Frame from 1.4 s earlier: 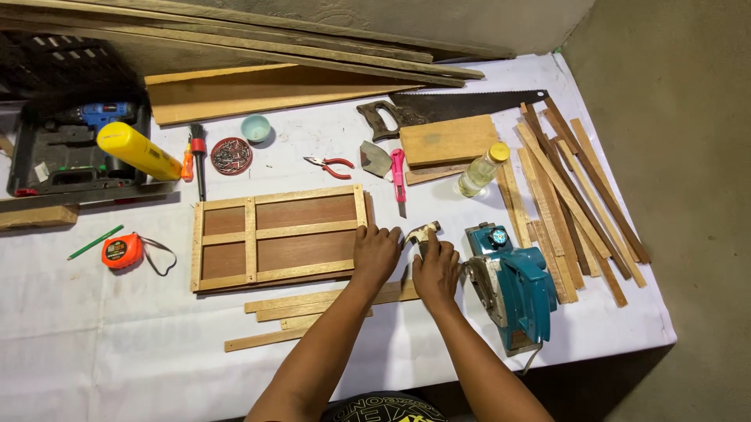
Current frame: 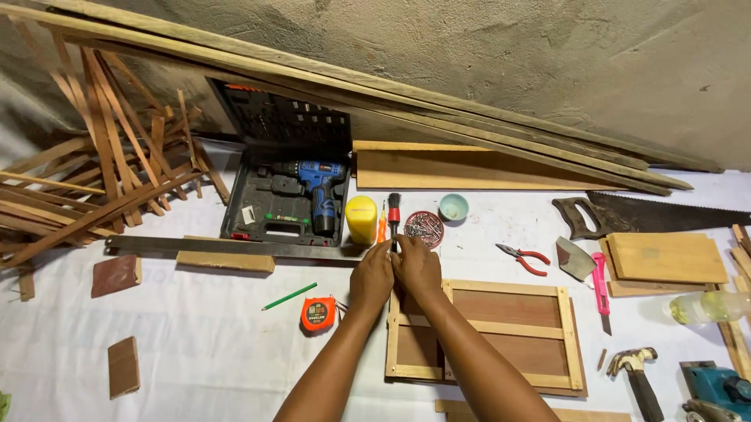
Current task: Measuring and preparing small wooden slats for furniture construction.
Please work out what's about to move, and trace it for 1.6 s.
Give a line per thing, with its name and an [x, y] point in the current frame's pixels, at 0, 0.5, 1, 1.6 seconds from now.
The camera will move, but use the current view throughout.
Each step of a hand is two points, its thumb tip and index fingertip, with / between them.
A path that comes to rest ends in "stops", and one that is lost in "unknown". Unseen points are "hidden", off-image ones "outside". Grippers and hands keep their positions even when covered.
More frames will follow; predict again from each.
black brush with red collar: [394, 222] [399, 207] [468, 272] [569, 299]
left hand: [386, 256]/[387, 241] [389, 250]/[393, 231] [440, 258]/[422, 245] [486, 316]/[473, 288]
right hand: [392, 255]/[394, 237] [398, 235]/[407, 219] [514, 281]/[477, 269] [573, 292]/[570, 285]

